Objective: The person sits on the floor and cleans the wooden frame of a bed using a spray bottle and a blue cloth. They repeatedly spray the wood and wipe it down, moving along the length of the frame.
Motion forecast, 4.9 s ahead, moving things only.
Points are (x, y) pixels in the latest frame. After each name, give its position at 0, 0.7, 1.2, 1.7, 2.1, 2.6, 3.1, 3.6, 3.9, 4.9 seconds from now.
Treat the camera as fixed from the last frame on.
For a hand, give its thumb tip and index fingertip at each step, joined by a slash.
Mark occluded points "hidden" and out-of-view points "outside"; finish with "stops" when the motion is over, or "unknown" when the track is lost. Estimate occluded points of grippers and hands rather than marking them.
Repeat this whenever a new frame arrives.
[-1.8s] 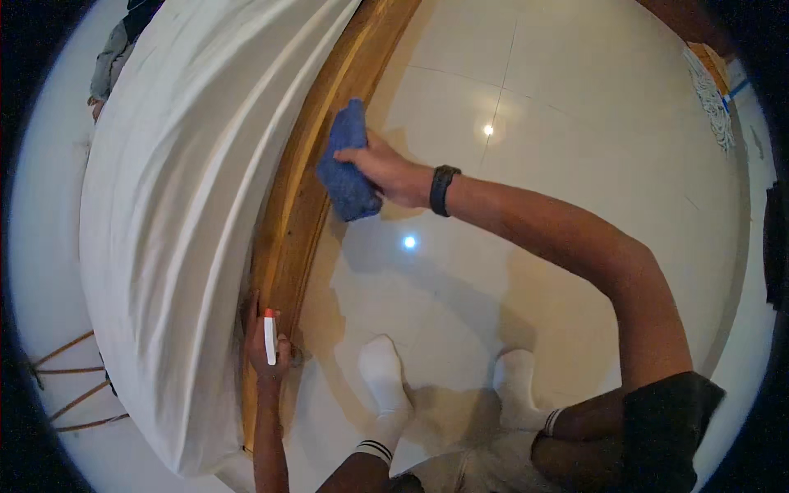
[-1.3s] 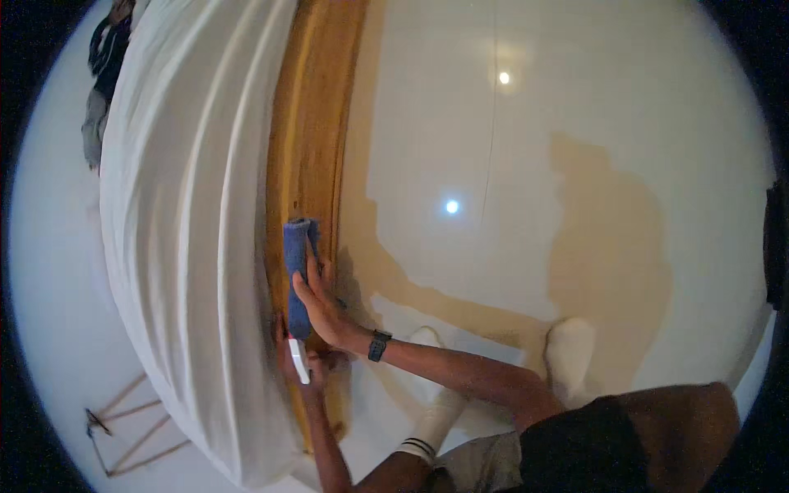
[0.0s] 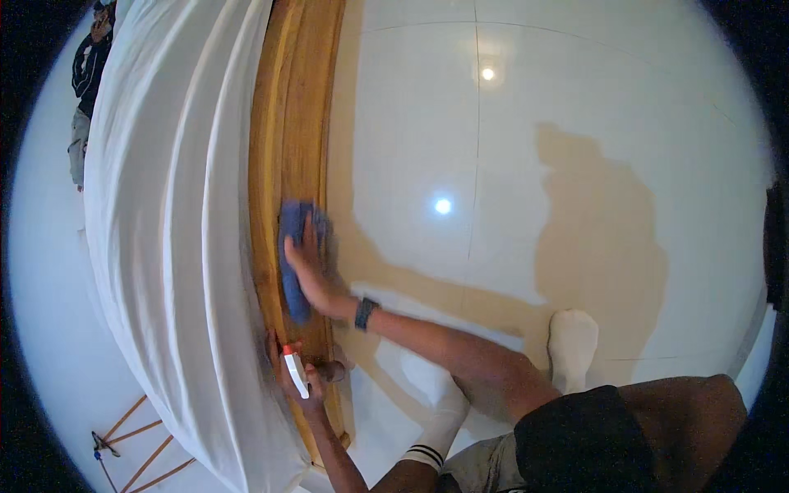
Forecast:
blue cloth: (297, 256) (295, 272) (285, 183) (292, 124) (285, 194) (287, 110) (270, 124) (282, 204) (292, 108) (292, 46)
right hand: (288, 227)/(310, 203) (277, 266)/(296, 231) (258, 205)/(267, 153) (256, 127)/(262, 95) (262, 202)/(302, 158) (262, 113)/(305, 68) (259, 121)/(299, 67) (262, 216)/(291, 158) (264, 122)/(301, 66) (268, 47)/outside

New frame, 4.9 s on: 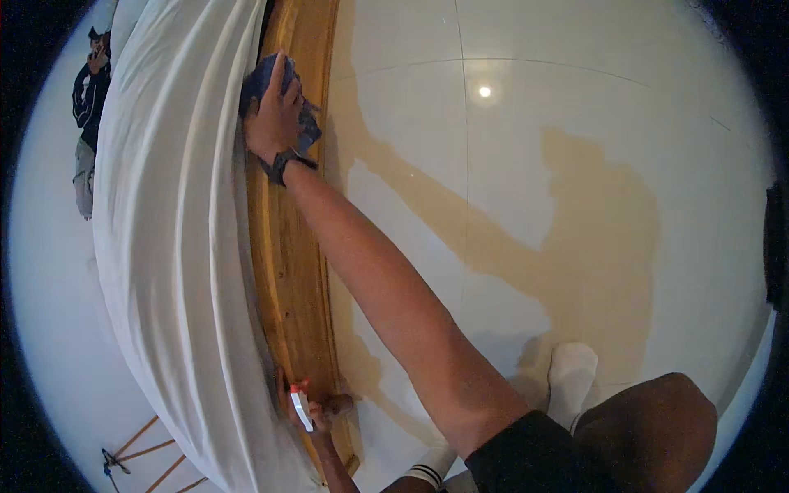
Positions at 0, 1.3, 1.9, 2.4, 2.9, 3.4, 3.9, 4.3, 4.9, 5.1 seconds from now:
blue cloth: (279, 105) (286, 301) (271, 184) (284, 310) (276, 214) (288, 303) (281, 226) (289, 281) (310, 225) (308, 244)
right hand: (256, 105)/(290, 53) (278, 318)/(277, 276) (258, 174)/(284, 128) (271, 318)/(295, 277) (255, 211)/(291, 171) (269, 305)/(301, 263) (256, 220)/(294, 188) (269, 279)/(298, 245) (297, 218)/(316, 187) (295, 230)/(311, 196)

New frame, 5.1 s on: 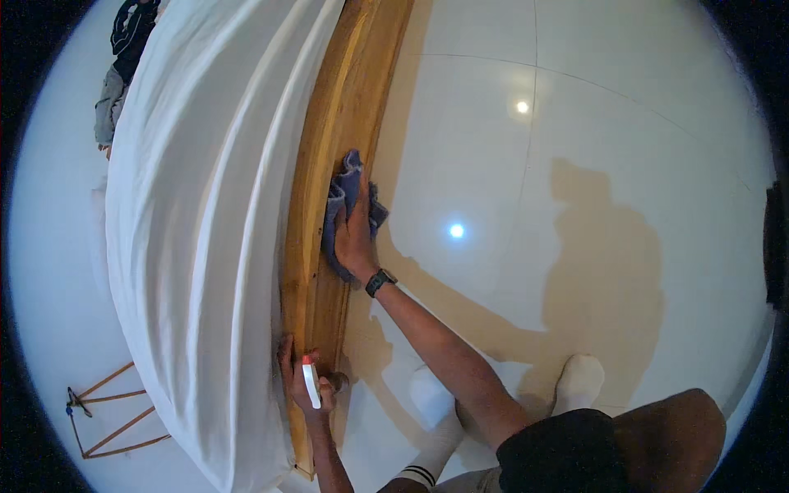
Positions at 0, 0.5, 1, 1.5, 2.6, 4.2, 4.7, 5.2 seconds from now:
blue cloth: (350, 212) (374, 98) (381, 62) (374, 77) (343, 156) (335, 299) (380, 282) (448, 242)
left hand: (313, 369)/(313, 352) (326, 380)/(313, 359) (319, 382)/(310, 365) (325, 378)/(313, 360) (318, 375)/(308, 356) (329, 371)/(311, 353) (327, 370)/(309, 349) (350, 368)/(342, 339)
right hand: (342, 195)/(364, 166) (371, 76)/(387, 59) (383, 37)/(388, 14) (373, 57)/(381, 41) (331, 163)/(335, 124) (341, 300)/(337, 270) (415, 263)/(391, 249) (497, 262)/(474, 244)

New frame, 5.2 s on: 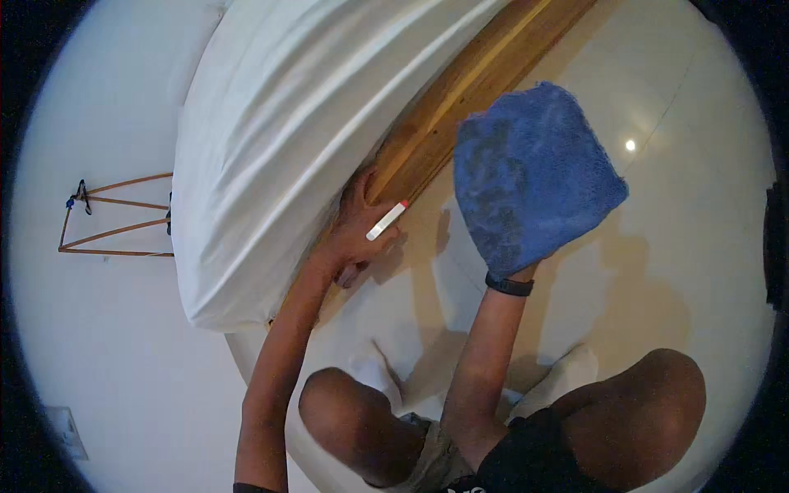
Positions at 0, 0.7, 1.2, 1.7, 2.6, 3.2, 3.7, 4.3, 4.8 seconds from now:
blue cloth: (533, 175) (556, 210) (463, 329) (276, 354) (256, 322) (252, 259) (270, 315) (253, 307) (249, 297)
spray bottle with white and red nozzle: (375, 242) (427, 242) (425, 337) (365, 385) (404, 383) (316, 395) (293, 389) (266, 360) (262, 338)
left hand: (397, 235)/(403, 208) (443, 215)/(424, 177) (403, 296)/(414, 273) (329, 344)/(355, 329) (377, 332)/(398, 330) (290, 353)/(308, 353) (269, 358)/(283, 356) (241, 334)/(252, 311) (248, 320)/(264, 297)
right hand: (564, 211)/(550, 190) (535, 237)/(530, 216) (397, 292)/(406, 274) (268, 335)/(280, 311) (258, 318)/(244, 308) (245, 256)/(234, 247) (275, 326)/(273, 308) (249, 305)/(244, 293) (239, 307)/(244, 302)

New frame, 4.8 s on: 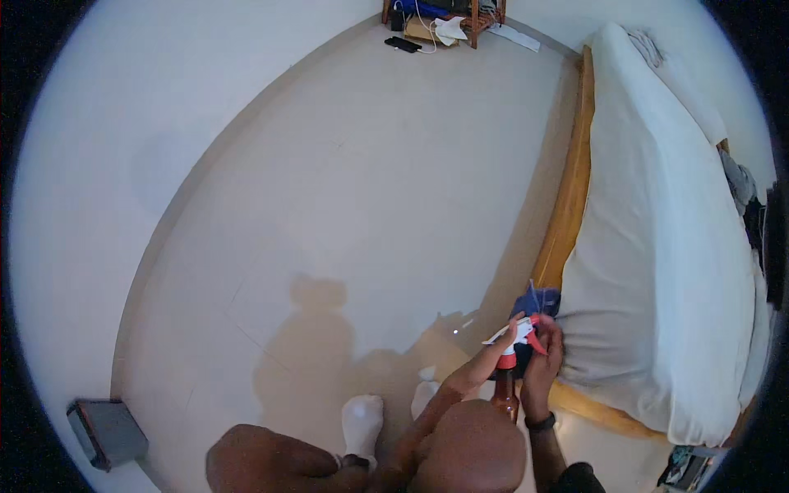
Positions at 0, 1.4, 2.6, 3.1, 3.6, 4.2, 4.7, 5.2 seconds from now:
blue cloth: (535, 314) (560, 241) (562, 263) (570, 223) (546, 289) (559, 270) (568, 210) (560, 275)
spray bottle with white and red nozzle: (509, 372) (656, 423) (658, 399) (653, 374) (654, 371) (660, 372) (661, 359) (665, 367)
left hand: (507, 324)/(518, 315) (565, 250)/(546, 226) (563, 281)/(559, 247) (571, 230)/(574, 202) (546, 312)/(558, 273) (558, 286)/(566, 248) (572, 226)/(572, 194) (561, 289)/(568, 253)
right hand: (546, 331)/(538, 320) (658, 407)/(695, 393) (664, 373)/(680, 361) (640, 350)/(679, 308) (632, 344)/(668, 316) (634, 350)/(669, 313) (626, 342)/(665, 299) (639, 348)/(672, 312)

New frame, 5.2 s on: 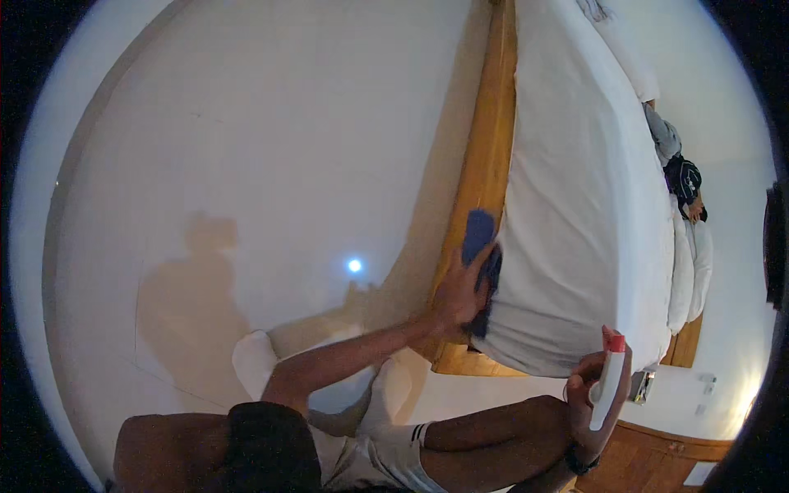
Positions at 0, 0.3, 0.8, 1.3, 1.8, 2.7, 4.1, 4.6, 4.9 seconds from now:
blue cloth: (482, 261) (488, 191) (487, 208) (467, 258) (479, 205) (477, 260) (487, 180) (486, 211) (486, 169)
spray bottle with white and red nozzle: (599, 386) (607, 386) (603, 426) (589, 404) (589, 404) (596, 417) (597, 404) stops
left hand: (485, 275)/(490, 238) (491, 208)/(494, 173) (489, 223)/(493, 190) (475, 274)/(478, 240) (489, 224)/(489, 191) (480, 277)/(483, 242) (492, 199)/(486, 162) (489, 230)/(491, 196) (492, 189)/(490, 158)
right hand: (576, 372)/(606, 329) (609, 371)/(619, 362) outside/(691, 436) outside/(694, 431) outside/(699, 425) (618, 486)/(678, 415) (642, 411)/(654, 391) (641, 405)/(657, 386) (644, 402)/(664, 376)

